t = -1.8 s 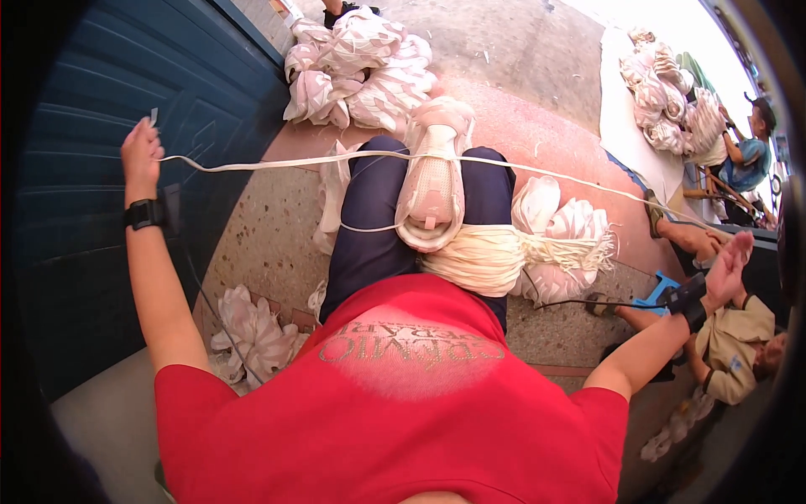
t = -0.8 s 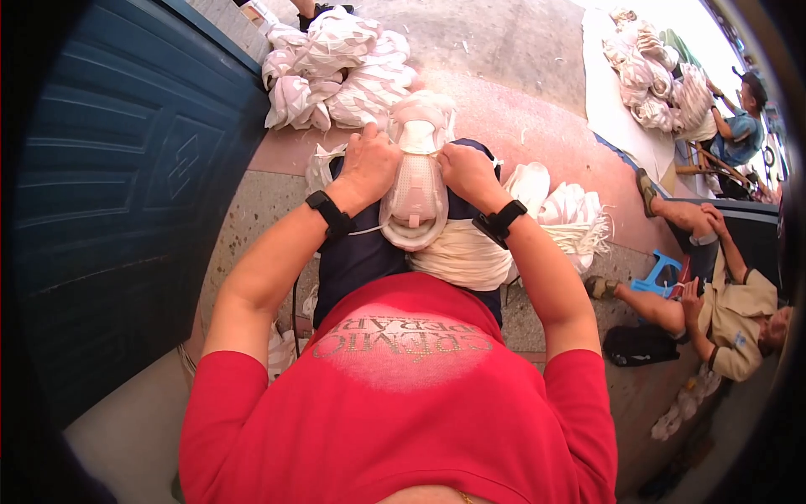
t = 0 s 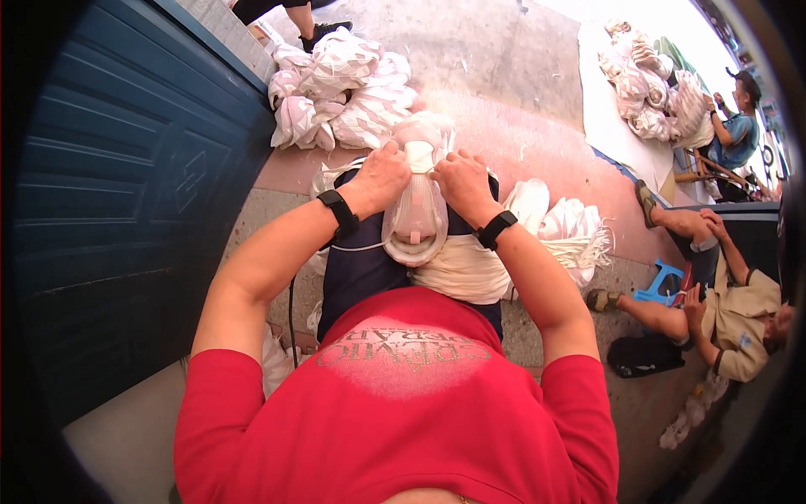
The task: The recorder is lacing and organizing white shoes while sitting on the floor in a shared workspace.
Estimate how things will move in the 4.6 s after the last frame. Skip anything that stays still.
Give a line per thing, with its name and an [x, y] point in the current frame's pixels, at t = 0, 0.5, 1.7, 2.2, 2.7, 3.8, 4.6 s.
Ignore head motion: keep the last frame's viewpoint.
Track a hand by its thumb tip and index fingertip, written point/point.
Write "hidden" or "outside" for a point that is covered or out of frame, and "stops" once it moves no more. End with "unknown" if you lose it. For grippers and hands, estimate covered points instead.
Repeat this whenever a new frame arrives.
left hand: [395, 176]/[395, 171] [405, 192]/[396, 191] [397, 191]/[401, 183] [398, 188]/[403, 182] [397, 187]/[401, 184] [420, 179]/[420, 180] [407, 176]/[408, 166]
right hand: [433, 176]/[440, 176] [437, 194]/[446, 192] [390, 242]/[388, 233] [411, 194]/[412, 192] [410, 188]/[415, 187] [427, 174]/[419, 168] [437, 142]/[425, 142]

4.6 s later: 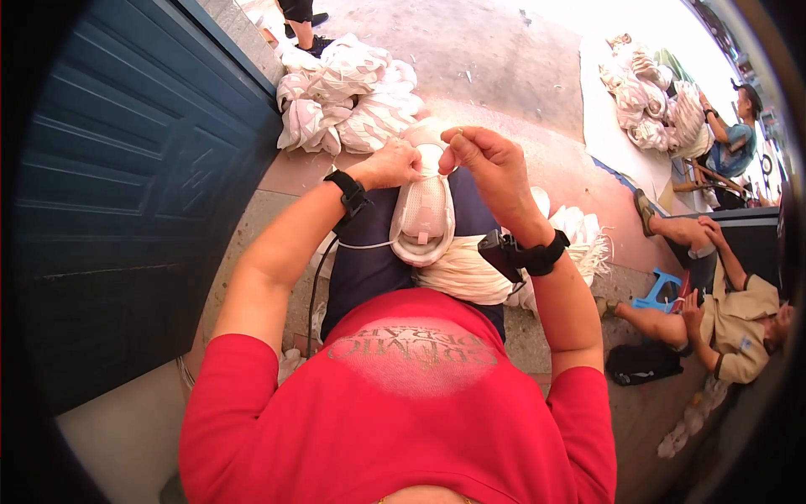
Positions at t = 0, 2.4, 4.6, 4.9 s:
left hand: [419, 177]/[419, 169] [438, 173]/[442, 169] [135, 170]/[148, 170] [357, 174]/[358, 179]

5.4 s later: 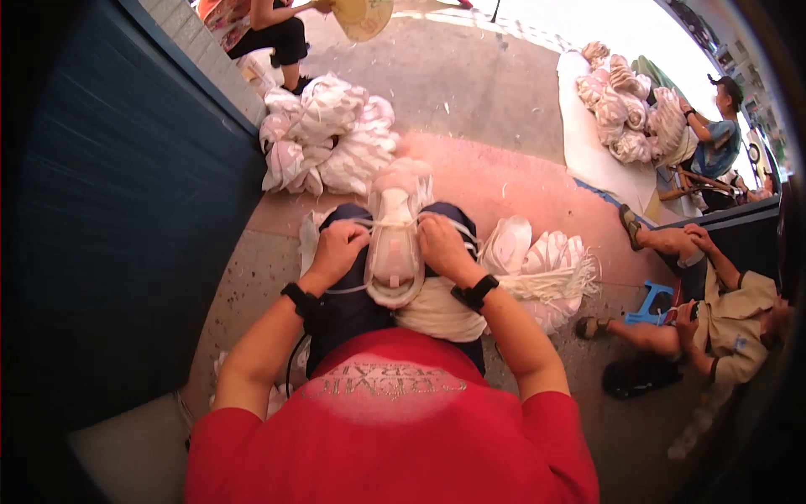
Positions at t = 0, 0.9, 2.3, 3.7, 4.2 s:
flat white shoelace: [395, 223] [393, 220] [410, 228] [435, 234] [398, 224]
left hand: [366, 235]/[365, 233] [368, 228]/[365, 228] [405, 236]/[399, 230] [419, 208]/[422, 202] [382, 221]/[382, 218]

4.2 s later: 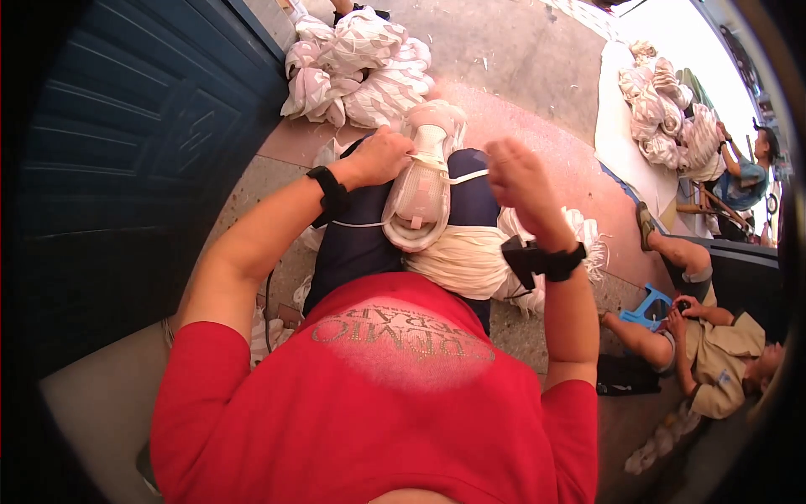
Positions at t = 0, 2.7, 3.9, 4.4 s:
left hand: [410, 159]/[409, 155] [335, 135]/[348, 140] [400, 171]/[393, 174] [410, 191]/[398, 177]
right hand: [495, 145]/[488, 158] [463, 188]/[464, 193] [452, 179]/[458, 183] [443, 191]/[457, 189]

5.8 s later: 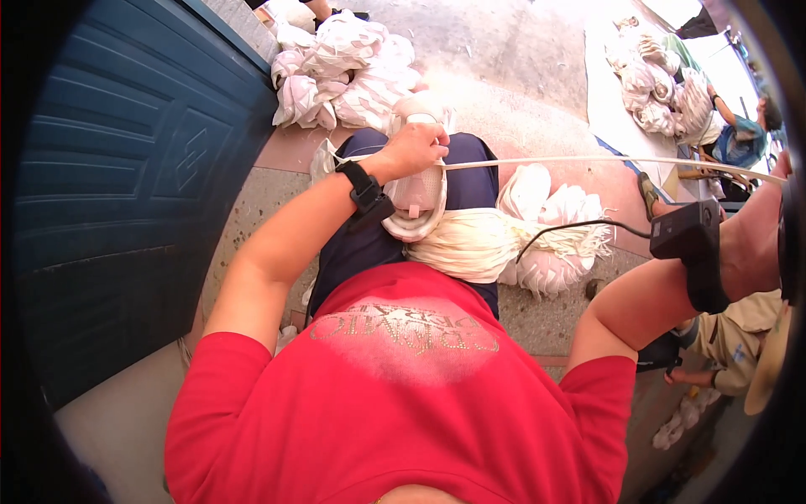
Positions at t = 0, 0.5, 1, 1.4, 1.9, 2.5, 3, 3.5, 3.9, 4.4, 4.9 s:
pale pink and white shoe: [416, 186] [418, 168] [412, 165] [434, 164] [417, 175] stops
flat white shoelace: hidden [422, 147] [418, 160] [425, 155] [448, 164] [411, 162] [418, 157] stops
left hand: [440, 148]/[439, 143] [398, 148]/[400, 145] [387, 165]/[382, 167] [358, 146]/[359, 145] [407, 169]/[400, 171] [151, 87]/[158, 94] [406, 157]/[403, 162] [412, 165]/[406, 173] [413, 166]/[411, 176] [401, 151]/[401, 162] [403, 165]/[401, 170]

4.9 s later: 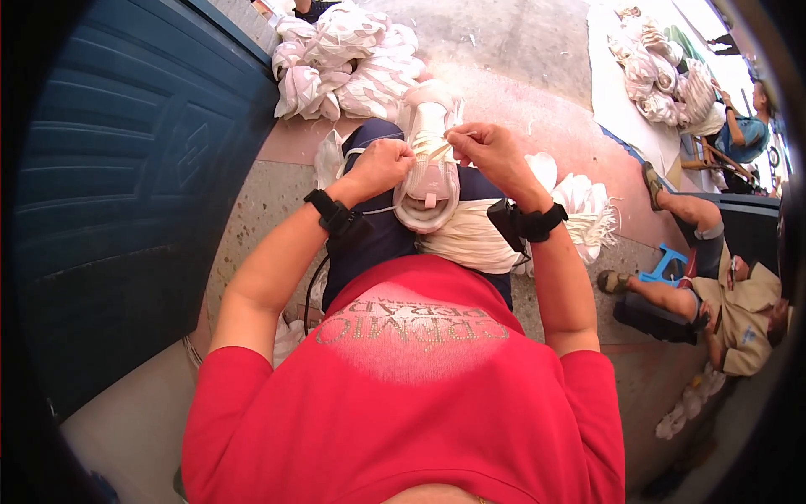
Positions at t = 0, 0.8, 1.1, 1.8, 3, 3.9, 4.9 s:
left hand: [414, 157]/[411, 162] [431, 161]/[426, 158] [431, 158]/[425, 156] [424, 156]/[426, 155] [347, 139]/[356, 139] [397, 166]/[393, 170] [414, 157]/[412, 149]
right hand: [450, 137]/[449, 144] [413, 131]/[407, 121] [453, 164]/[451, 156] [447, 163]/[445, 157] [516, 172]/[510, 165] [462, 172]/[462, 171] [456, 177]/[458, 170]

